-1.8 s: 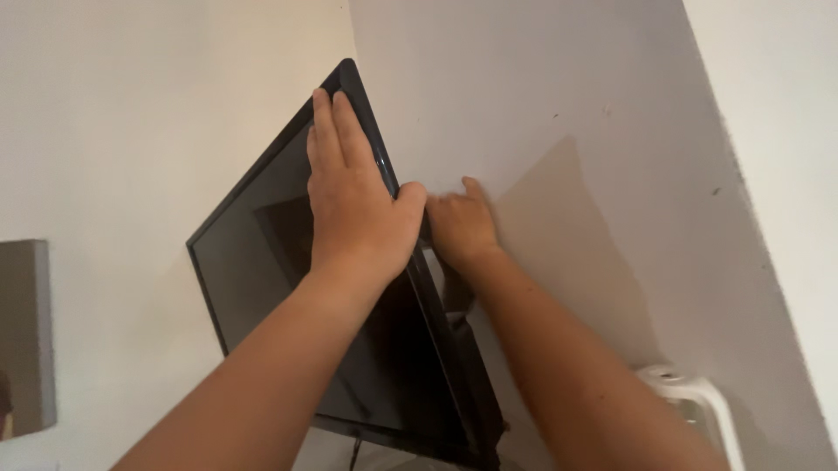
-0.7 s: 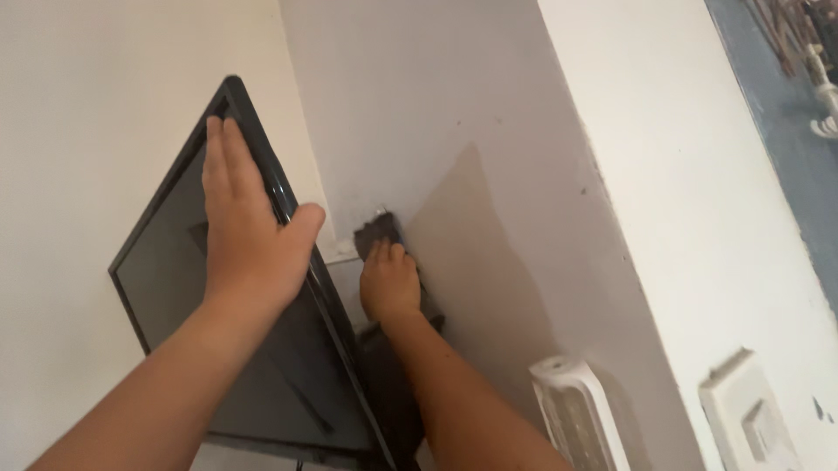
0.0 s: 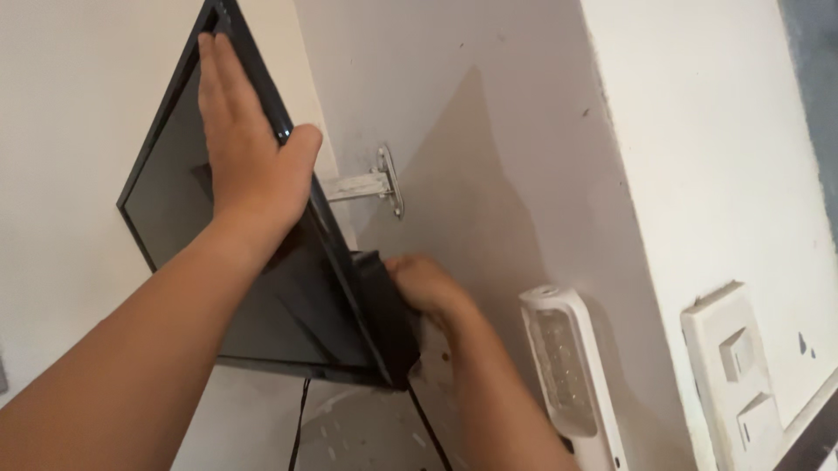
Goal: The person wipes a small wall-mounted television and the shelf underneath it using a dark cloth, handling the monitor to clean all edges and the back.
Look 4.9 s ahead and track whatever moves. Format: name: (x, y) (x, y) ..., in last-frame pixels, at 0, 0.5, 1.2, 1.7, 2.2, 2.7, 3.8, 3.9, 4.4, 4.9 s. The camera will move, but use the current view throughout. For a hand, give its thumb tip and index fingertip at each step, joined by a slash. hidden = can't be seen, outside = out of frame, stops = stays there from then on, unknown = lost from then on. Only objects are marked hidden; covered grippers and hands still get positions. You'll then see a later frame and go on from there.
black flat-screen television: (255, 229) (220, 226) (226, 237) (235, 235) (246, 230) (254, 232) (262, 232) (257, 237) (243, 242) (220, 244)
dark gray and blue cloth: (416, 307) (450, 371) (374, 238) (383, 194) (410, 162) (400, 157) (467, 219) (471, 216) (491, 223) (390, 253)
left hand: (303, 129)/(212, 34) (319, 150)/(240, 84) (301, 350)/(297, 281) (220, 326)/(205, 287) (224, 293)/(200, 254) (218, 289)/(208, 305) (200, 268)/(186, 280) (192, 276)/(180, 289) (121, 296)/(110, 308) (105, 296)/(98, 304)
right hand: (378, 275)/(364, 276) (421, 277)/(404, 281) (381, 292)/(388, 228) (407, 240)/(388, 180) (429, 197)/(419, 141) (420, 196)/(407, 133) (470, 241)/(490, 190) (475, 236)/(492, 184) (501, 253)/(507, 197) (399, 266)/(394, 210)

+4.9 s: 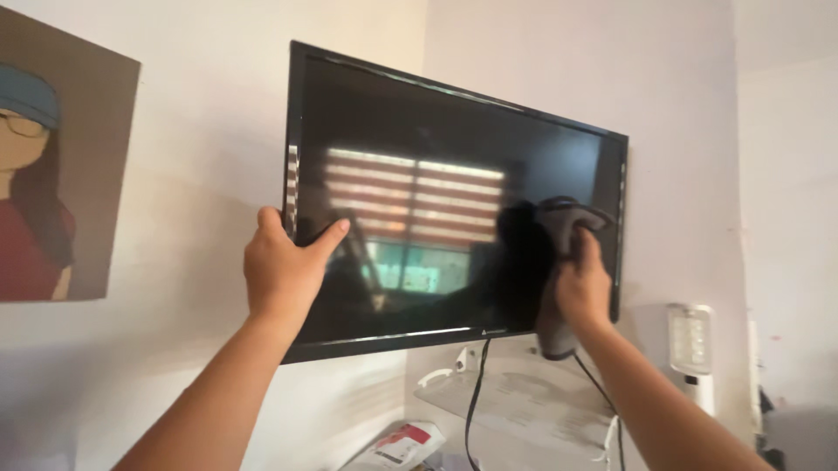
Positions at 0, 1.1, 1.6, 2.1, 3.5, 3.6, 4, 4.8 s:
black flat-screen television: (461, 212) (457, 210) (457, 207) (442, 215) (463, 239) (446, 245) (382, 278) (493, 226)
dark gray and blue cloth: (563, 255) (494, 265) (486, 273) (361, 222) (408, 268) (401, 268) (367, 291) (444, 243)
left hand: (347, 226)/(295, 232) (296, 209)/(295, 239) (287, 210)/(287, 245) (273, 206)/(306, 221) (365, 240)/(380, 220) (379, 244)/(383, 227) (379, 239)/(402, 225) (399, 222)/(413, 209)
right hand: (574, 265)/(584, 227) (508, 274)/(498, 237) (497, 284)/(489, 247) (390, 247)/(382, 198) (407, 155)/(422, 155) (388, 156)/(402, 158) (332, 182)/(354, 185) (446, 170)/(455, 157)

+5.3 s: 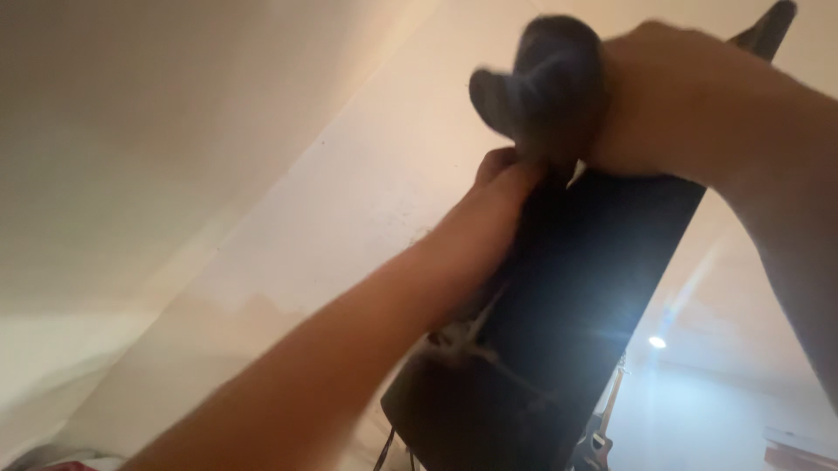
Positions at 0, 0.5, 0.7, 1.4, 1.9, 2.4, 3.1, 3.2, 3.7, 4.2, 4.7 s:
black flat-screen television: (576, 288) (512, 226) (470, 257) hidden (817, 114) (825, 164) hidden hidden hidden outside (711, 212)
dark gray and blue cloth: (543, 111) (135, 295) outside hidden hidden hidden hidden hidden hidden hidden hidden
left hand: (565, 169)/(568, 133) (633, 275)/(613, 230) (728, 306)/(639, 235) unknown
right hand: (593, 138)/(607, 121) (771, 91)/(786, 76) outside unknown

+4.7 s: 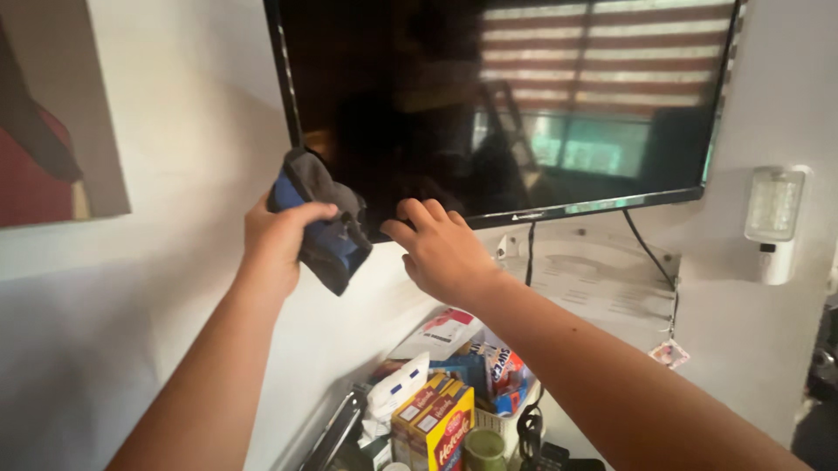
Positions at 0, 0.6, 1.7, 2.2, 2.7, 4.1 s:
black flat-screen television: (504, 85) (473, 79) (461, 104) (547, 163) hidden hidden
dark gray and blue cloth: (321, 220) (314, 208) (380, 230) (748, 373) outside outside
left hand: (331, 208)/(317, 184) (322, 200)/(310, 180) (389, 227)/(365, 193) (784, 381)/(735, 299) outside outside
right hand: (409, 259)/(387, 227) (428, 272)/(407, 233) (450, 272)/(440, 232) (792, 349)/(764, 344) outside outside

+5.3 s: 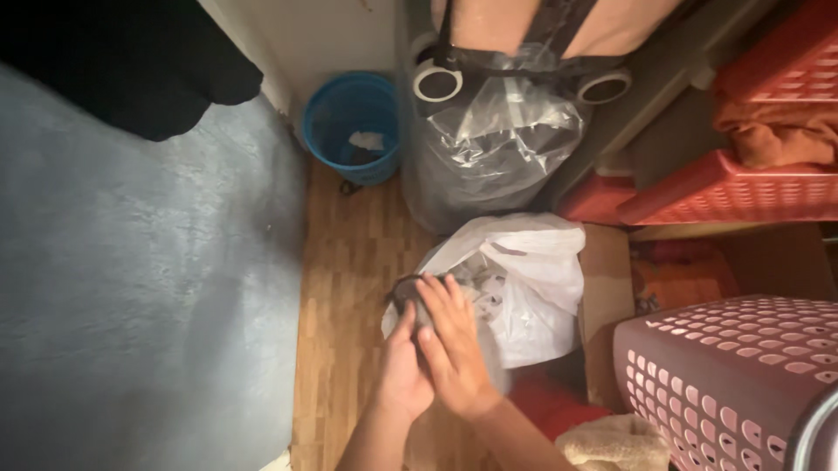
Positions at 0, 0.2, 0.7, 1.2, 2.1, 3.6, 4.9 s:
dark gray and blue cloth: (416, 304) (431, 346) (443, 323) (427, 329) (433, 330) (436, 306) (445, 297)
left hand: (407, 305)/(436, 293) (384, 310)/(430, 303) (439, 292)/(440, 280) (417, 311)/(418, 298) (426, 296)/(444, 301) (438, 277)/(451, 284) (414, 267)/(414, 283)
right hand: (427, 335)/(426, 292) (473, 280)/(476, 261) (454, 280)/(449, 286) (492, 279)/(489, 268) (493, 272)/(492, 257) (500, 243)/(490, 229) (456, 295)/(469, 298)

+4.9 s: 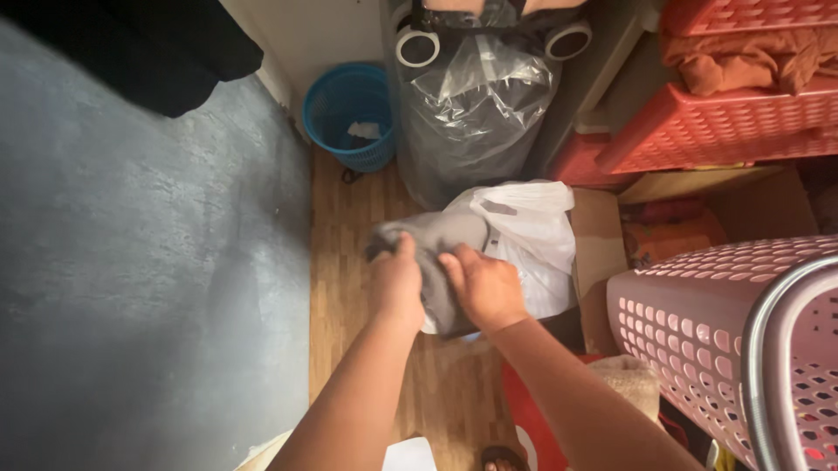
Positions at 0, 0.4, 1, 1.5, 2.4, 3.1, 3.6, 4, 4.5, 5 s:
dark gray and blue cloth: (435, 262) (418, 229) (421, 277) hidden hidden hidden hidden hidden hidden hidden
left hand: (404, 234)/(407, 252) (383, 209)/(397, 211) (320, 179)/(369, 163) unknown
right hand: (443, 257)/(457, 262) (511, 256)/(536, 211) (512, 209)/(459, 165) unknown

